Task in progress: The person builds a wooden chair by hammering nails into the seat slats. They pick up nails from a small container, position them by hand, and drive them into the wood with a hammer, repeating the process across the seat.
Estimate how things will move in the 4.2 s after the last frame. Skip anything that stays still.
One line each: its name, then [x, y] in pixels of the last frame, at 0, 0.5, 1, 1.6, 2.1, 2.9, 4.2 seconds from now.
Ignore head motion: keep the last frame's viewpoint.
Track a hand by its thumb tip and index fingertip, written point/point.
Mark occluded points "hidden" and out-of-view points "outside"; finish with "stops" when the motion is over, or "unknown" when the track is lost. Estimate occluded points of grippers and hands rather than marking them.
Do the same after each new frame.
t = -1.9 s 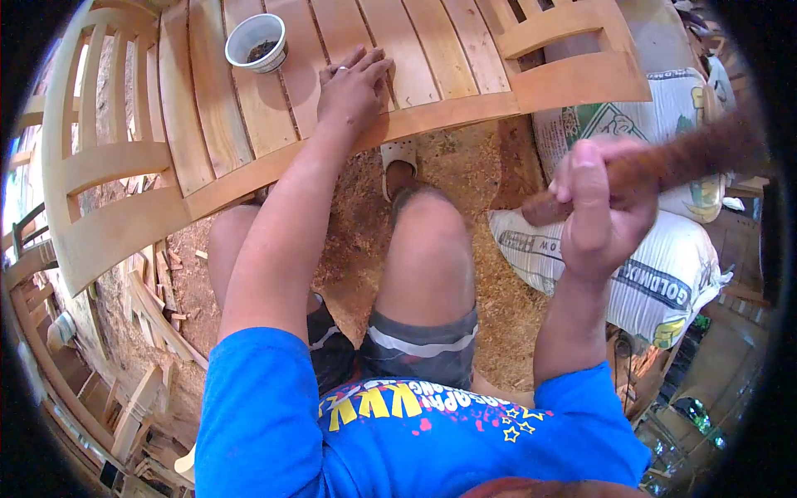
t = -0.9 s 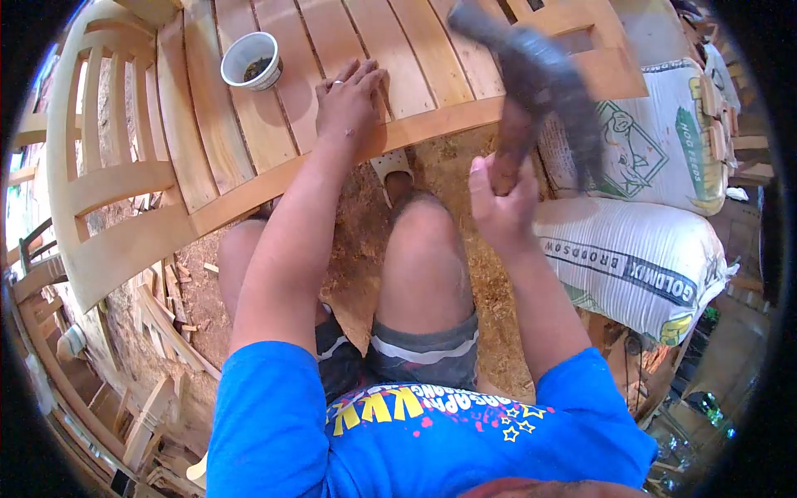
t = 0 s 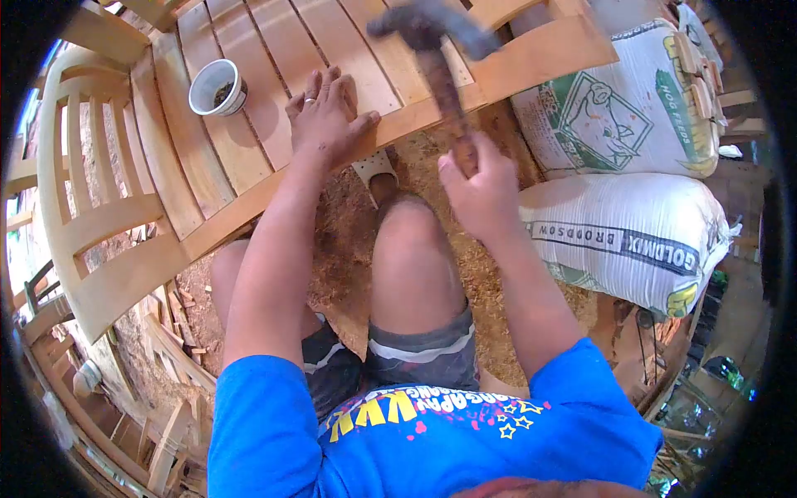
claw hammer with wooden handle: [446, 93] [477, 100] [437, 116] [394, 131] [379, 124] [369, 131] [395, 162]
small metal nail: hidden hidden hidden hidden hidden [199, 108] [309, 134]
left hand: [371, 113]/[343, 77] [353, 101]/[342, 77] [401, 152]/[394, 112] [301, 158]/[303, 143] [219, 98]/[209, 92] [181, 112]/[173, 119] [310, 133]/[304, 124]
right hand: [447, 160]/[459, 148] [464, 155]/[474, 145] [427, 157]/[439, 151] [365, 156]/[376, 156] [352, 147]/[365, 149] [342, 158]/[357, 154] [376, 195]/[392, 190]

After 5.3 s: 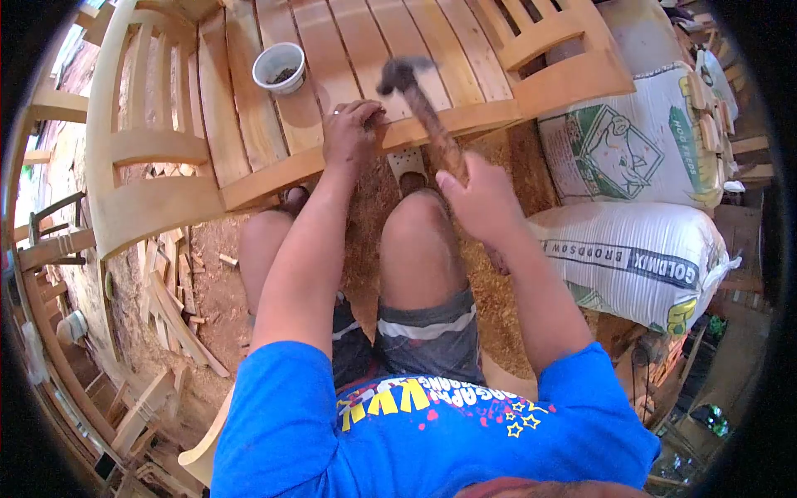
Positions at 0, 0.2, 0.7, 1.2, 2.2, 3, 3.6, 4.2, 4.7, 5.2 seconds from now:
claw hammer with wooden handle: [441, 139] [509, 91] [603, 82] [511, 70] [522, 81] [447, 144] [455, 132] [475, 227] [482, 245] [480, 224]
left hand: [380, 114]/[378, 102] [370, 115]/[369, 99] [366, 108]/[367, 97] [361, 110]/[366, 95] [363, 111]/[367, 98] [368, 101]/[366, 95] [367, 108]/[369, 97] [398, 176]/[398, 132] [360, 188]/[361, 164] [263, 86]/[246, 75]
right hand: [443, 170]/[463, 167] [460, 145]/[476, 138] [530, 96]/[525, 105] [458, 123]/[471, 121] [460, 138]/[470, 134] [454, 179]/[464, 176] [455, 174]/[462, 161] [452, 258]/[458, 254] [458, 276]/[458, 268] [456, 257]/[459, 256]

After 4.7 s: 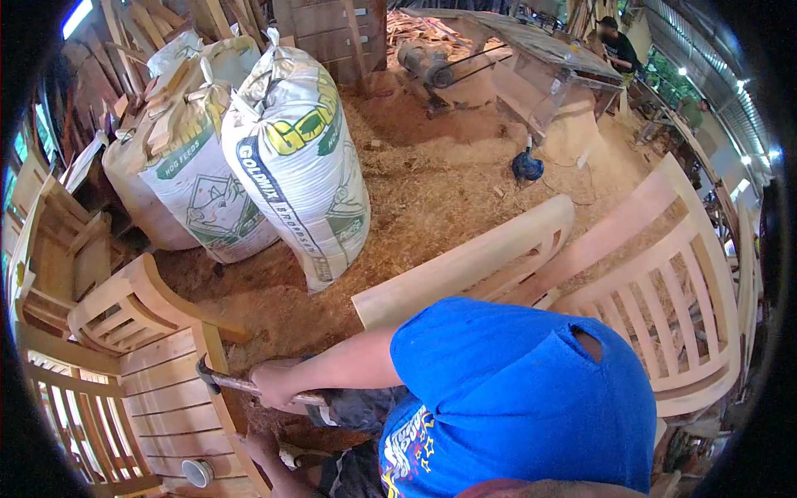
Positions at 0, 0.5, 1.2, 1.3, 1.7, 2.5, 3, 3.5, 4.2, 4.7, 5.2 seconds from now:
claw hammer with wooden handle: [247, 386] [235, 389] [232, 382] [232, 381] [233, 383] [231, 380] [226, 388] [233, 424] [257, 419] [236, 428] [217, 442]
left hand: [263, 431]/[250, 428] [208, 478]/[203, 485] [196, 468]/[196, 473] [195, 466]/[195, 471] [199, 483]/[198, 485] [221, 471]/[214, 463] [224, 444]/[221, 442] [226, 445]/[223, 444] [219, 451]/[213, 446] [226, 445]/[221, 443] [227, 443]/[223, 443]
right hand: [267, 402]/[270, 396] [255, 404]/[260, 397] [253, 397]/[256, 392] [252, 395]/[255, 390] [250, 397]/[255, 389] [246, 393]/[250, 386] [245, 399]/[249, 392] [256, 437]/[258, 425] [277, 424]/[269, 410] [255, 438]/[253, 425] [232, 452]/[232, 438]

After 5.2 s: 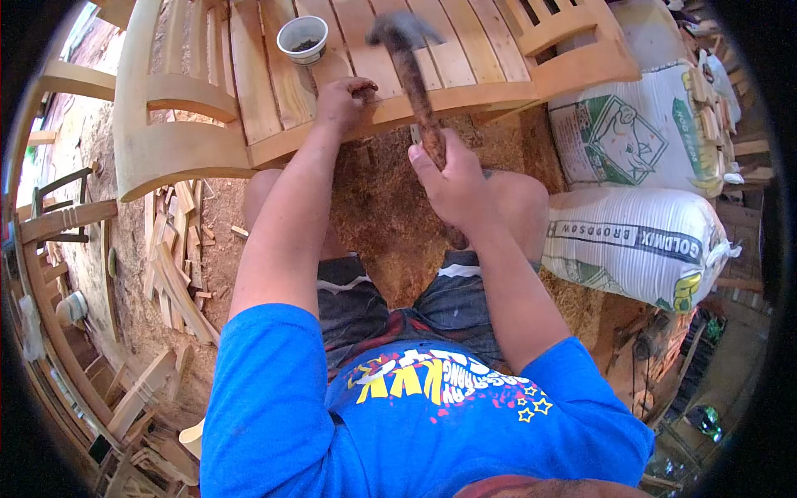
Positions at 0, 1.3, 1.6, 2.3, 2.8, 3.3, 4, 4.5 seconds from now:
claw hammer with wooden handle: [425, 118] [429, 97] [519, 104] [421, 113] [435, 107] [444, 118] [430, 114] [476, 127]
left hand: [370, 95]/[369, 87] [346, 87]/[360, 74] [343, 90]/[359, 75] [351, 87]/[359, 74] [348, 92]/[360, 81] [353, 82]/[358, 76] [353, 84]/[357, 76] [414, 129]/[417, 93]
right hand: [414, 149]/[427, 145] [414, 139]/[431, 140] [430, 123]/[437, 126] [413, 154]/[425, 154] [422, 151]/[433, 153] [432, 157]/[442, 158] [420, 157]/[432, 150] [446, 145]/[452, 153]

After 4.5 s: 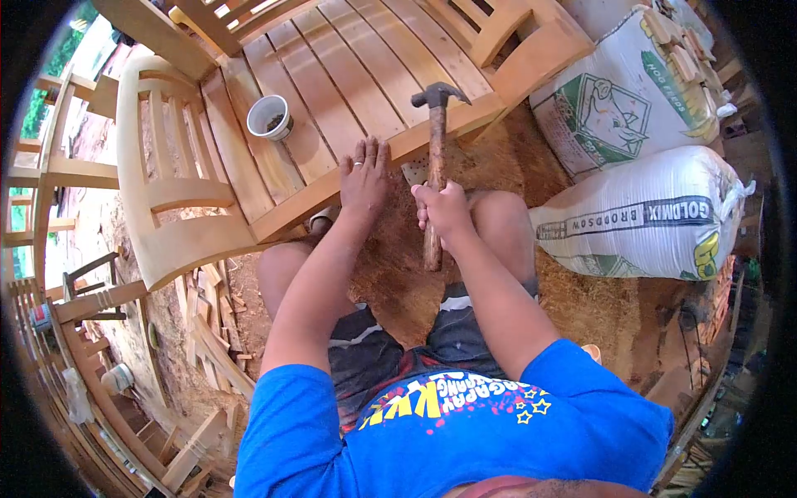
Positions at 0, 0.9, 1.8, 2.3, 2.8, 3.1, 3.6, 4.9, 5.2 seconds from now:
claw hammer with wooden handle: [437, 162] [435, 160] [421, 164] [418, 170] [399, 187] [359, 200] [332, 198] [308, 168] [349, 200]
small metal nail: hidden hidden hidden [269, 196] [306, 178] [307, 176] [307, 177] hidden hidden
left hand: [389, 176]/[382, 142] [270, 129]/[260, 124] [258, 133]/[251, 136] [263, 187]/[263, 186] [304, 177]/[302, 171] [309, 176]/[302, 169] [308, 177]/[301, 169] [284, 181]/[280, 166] [285, 180]/[280, 167]
right hand: [413, 188]/[422, 194] [406, 180]/[413, 188] [394, 177]/[398, 188] [393, 185]/[399, 194] [385, 229]/[397, 231] [356, 235]/[370, 232] [334, 224]/[354, 217] [304, 214]/[316, 213] [362, 231]/[373, 221]

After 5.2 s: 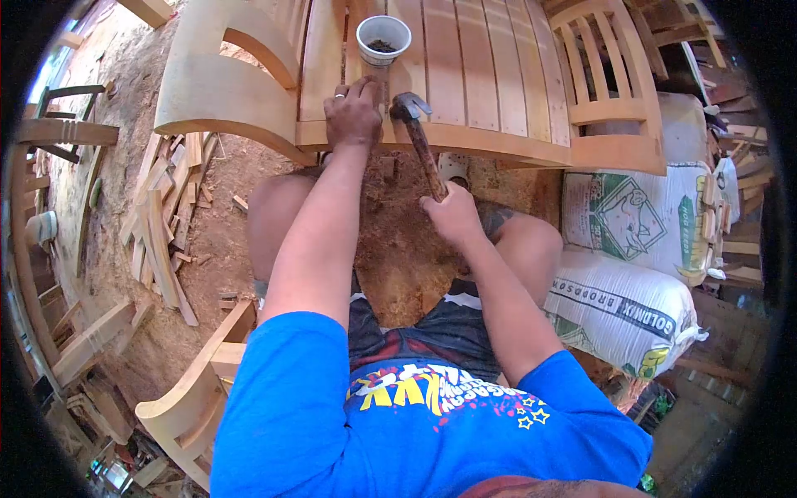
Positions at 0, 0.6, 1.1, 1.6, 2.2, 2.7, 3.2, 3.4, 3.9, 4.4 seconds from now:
claw hammer with wooden handle: [427, 162] [448, 140] [482, 126] [470, 138] [441, 157] [452, 189] [488, 162] [494, 155] [483, 131] [477, 134]
left hand: [372, 102]/[374, 86] [368, 105]/[372, 87] [389, 99]/[374, 81] [385, 104]/[373, 83] [385, 96]/[374, 88] unknown
right hand: [426, 198]/[436, 193] [430, 179]/[436, 177] [452, 171]/[460, 182] [452, 177]/[457, 181] [431, 195]/[439, 192] [426, 206]/[432, 210] [463, 175]/[468, 185] [473, 163]/[475, 172] [462, 138]/[465, 146] [456, 140]/[458, 147]

